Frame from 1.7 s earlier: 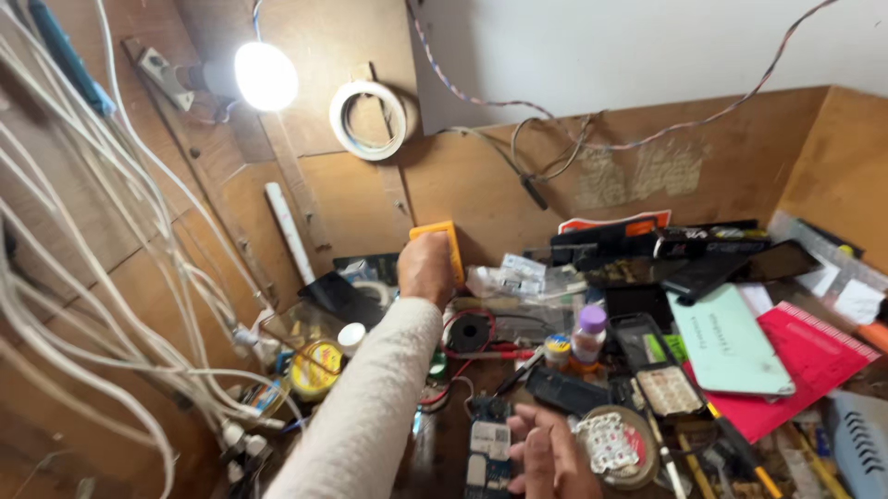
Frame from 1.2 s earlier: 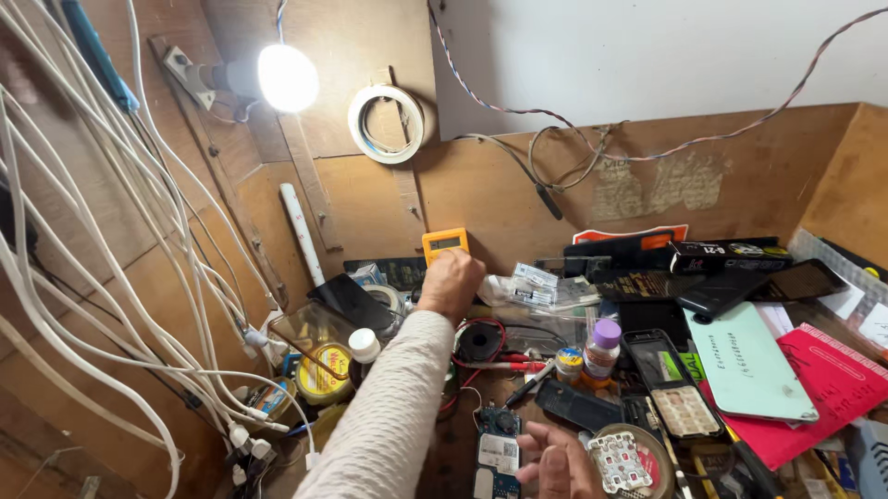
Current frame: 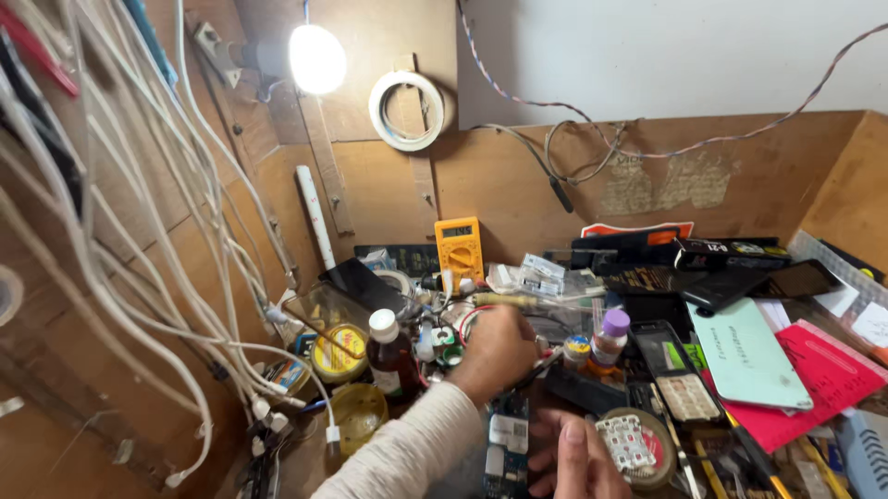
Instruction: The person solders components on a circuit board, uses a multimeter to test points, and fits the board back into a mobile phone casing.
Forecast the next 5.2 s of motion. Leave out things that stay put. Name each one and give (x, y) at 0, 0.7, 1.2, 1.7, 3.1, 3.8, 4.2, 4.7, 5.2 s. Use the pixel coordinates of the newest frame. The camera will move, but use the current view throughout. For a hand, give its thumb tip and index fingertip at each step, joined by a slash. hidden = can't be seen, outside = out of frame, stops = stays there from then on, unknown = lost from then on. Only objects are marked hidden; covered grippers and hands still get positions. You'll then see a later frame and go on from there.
red multimeter probe: (547, 355) (538, 320) (476, 278) (494, 301) (598, 440) (533, 435) (564, 452) (557, 438) (544, 454)
black multimeter probe: (538, 369) (536, 354) (468, 273) (486, 293) (454, 397) (495, 416) (476, 425) (431, 431) (436, 431)
left hand: (530, 342)/(523, 333) (510, 338)/(510, 329) (494, 284)/(482, 292) (498, 297)/(494, 296) (461, 416)/(472, 402) (509, 448)/(513, 451) (491, 436)/(505, 445) (460, 445)/(461, 435) (462, 452)/(461, 444)
right hand: (581, 430)/(551, 418) (582, 426)/(551, 425) (556, 423)/(551, 430) (549, 427)/(550, 426) (582, 437)/(586, 410) (558, 460)/(554, 416) (572, 435)/(553, 445) (533, 450)/(533, 432) (522, 461)/(521, 457)

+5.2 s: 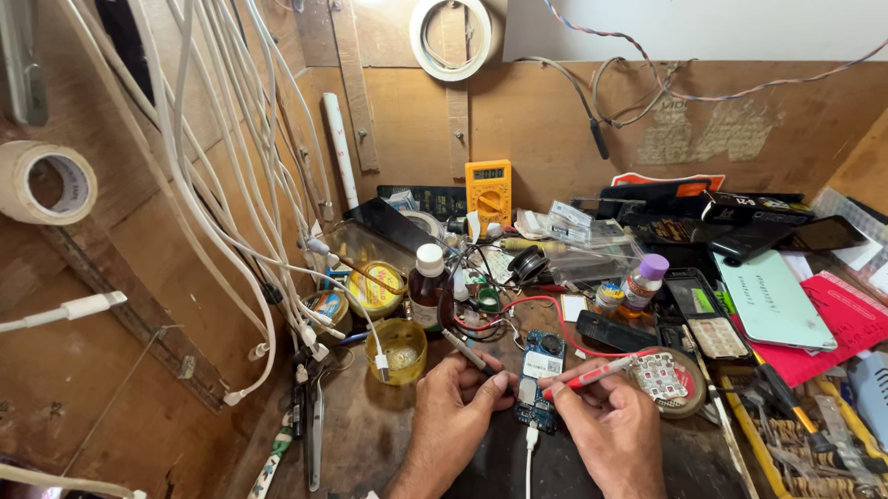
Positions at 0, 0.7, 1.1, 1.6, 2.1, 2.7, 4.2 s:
red multimeter probe: (588, 376) (583, 374) (580, 383) (583, 384) (582, 384) (582, 384) (545, 361)
black multimeter probe: (473, 356) (470, 354) (470, 359) (470, 361) (471, 361) (471, 362) (515, 358)
left hand: (500, 376)/(497, 368) (496, 376)/(493, 370) (498, 380)/(494, 370) (498, 380)/(494, 371) (498, 381)/(494, 371) (499, 381)/(495, 371) (529, 378)/(523, 361)
right hand: (557, 385)/(555, 382) (553, 391)/(552, 387) (554, 394)/(551, 390) (555, 394)/(549, 391) (554, 394)/(553, 389) (555, 396)/(552, 392) (547, 376)/(551, 356)

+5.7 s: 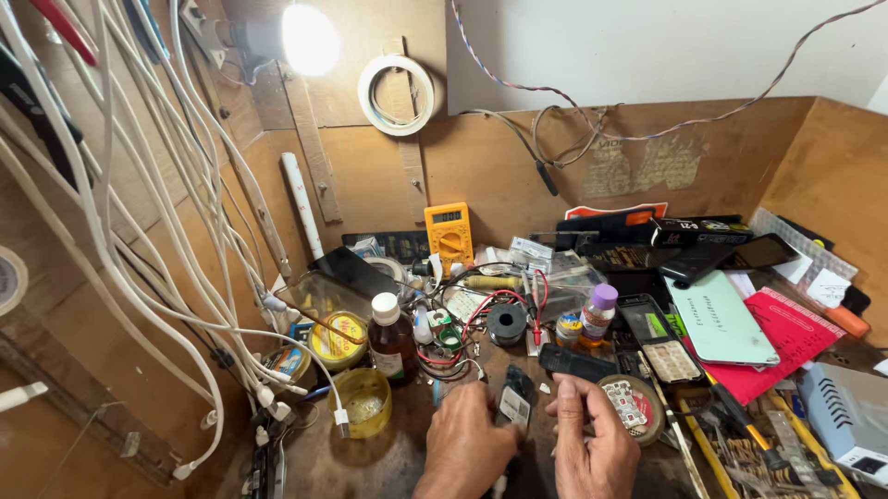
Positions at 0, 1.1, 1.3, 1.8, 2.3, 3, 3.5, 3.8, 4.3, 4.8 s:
blue phone circuit board with screen: (513, 409) (491, 410) (491, 412) (490, 416) (487, 419) (482, 421) (476, 422) (480, 408) (512, 402) (513, 407)
white USB charging cable: (499, 485) (469, 484) (473, 485) (472, 489) (469, 493) (456, 495) (458, 494) (468, 481) (492, 478) (501, 483)
left hand: (517, 428)/(484, 408) (468, 380)/(514, 384) (469, 384)/(503, 380) (486, 392)/(512, 396) (491, 396)/(514, 402) (491, 443)/(501, 398) (486, 433)/(494, 395) (467, 389)/(489, 389) (499, 429)/(495, 410) (502, 442)/(505, 428)
right hand: (564, 384)/(558, 375) (565, 383)/(553, 386) (565, 383)/(551, 389) (565, 383)/(549, 391) (564, 383)/(546, 394) (563, 386)/(544, 398) (562, 388)/(543, 400) (540, 394)/(519, 410) (527, 402)/(517, 419) (522, 406)/(521, 418)

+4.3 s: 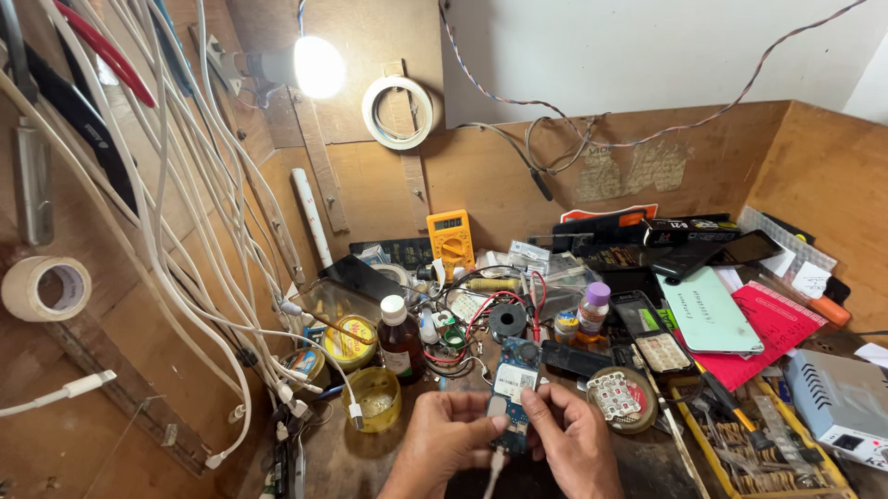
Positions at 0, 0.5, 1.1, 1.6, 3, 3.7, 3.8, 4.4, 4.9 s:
left hand: (501, 419)/(498, 403) (505, 431)/(508, 419) (509, 441)/(512, 426) (502, 423)/(507, 423) (513, 444)/(508, 427) (515, 443)/(508, 427) (514, 443)/(508, 427) (514, 445)/(509, 428) (504, 428)/(511, 426)

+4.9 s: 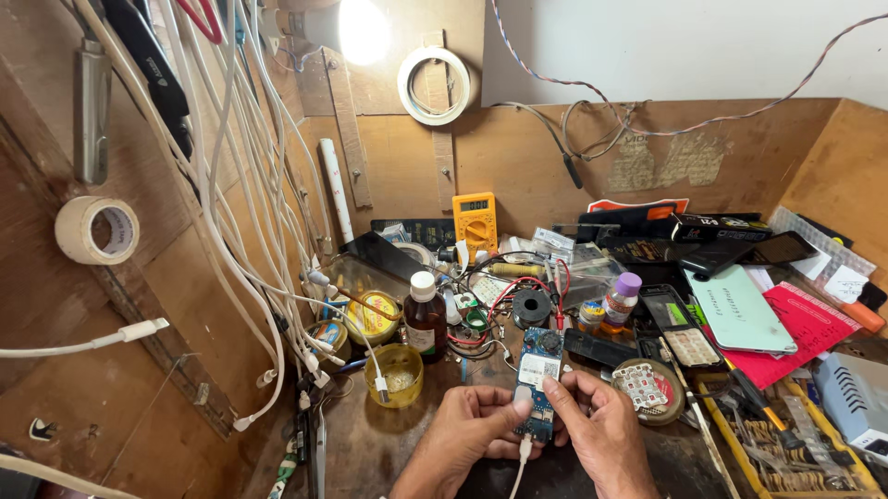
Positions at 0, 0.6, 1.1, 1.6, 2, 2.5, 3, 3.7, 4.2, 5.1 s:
left hand: (526, 410)/(530, 409) (514, 397)/(528, 408) (520, 407)/(530, 405) (528, 415)/(530, 403) (530, 415)/(529, 404) (504, 385)/(529, 404) (511, 397)/(525, 400) (533, 427)/(530, 402) (533, 426)/(529, 404) (524, 399)/(530, 404)

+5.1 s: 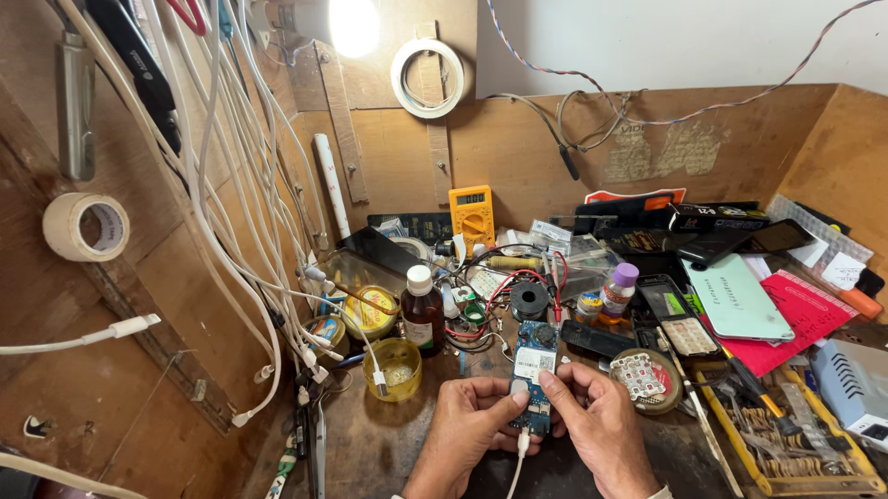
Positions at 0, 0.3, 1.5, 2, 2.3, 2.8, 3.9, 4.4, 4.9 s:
blue phone circuit board with screen: (533, 376) (533, 376) (518, 372) (517, 374) (519, 381) (518, 372) (530, 337) (538, 343) (541, 343)
white USB charging cable: (523, 448) (523, 446) (506, 438) (510, 441) (514, 446) (510, 440) (526, 444) (535, 443) (541, 443)
left hand: (525, 391)/(532, 396) (521, 387)/(530, 394) (497, 352)/(515, 333) (503, 359)/(515, 336) (505, 360)/(515, 342) (501, 352)/(522, 344) (545, 388)/(536, 369) (549, 387)/(543, 373) (552, 382)/(544, 375)
right hand: (543, 375)/(538, 389) (545, 375)/(538, 386) (544, 367)/(544, 363) (521, 375)/(521, 360) (516, 368)/(518, 361) (549, 370)/(542, 366) (531, 414)/(519, 432) (538, 407)/(520, 424) (541, 411)/(531, 434)

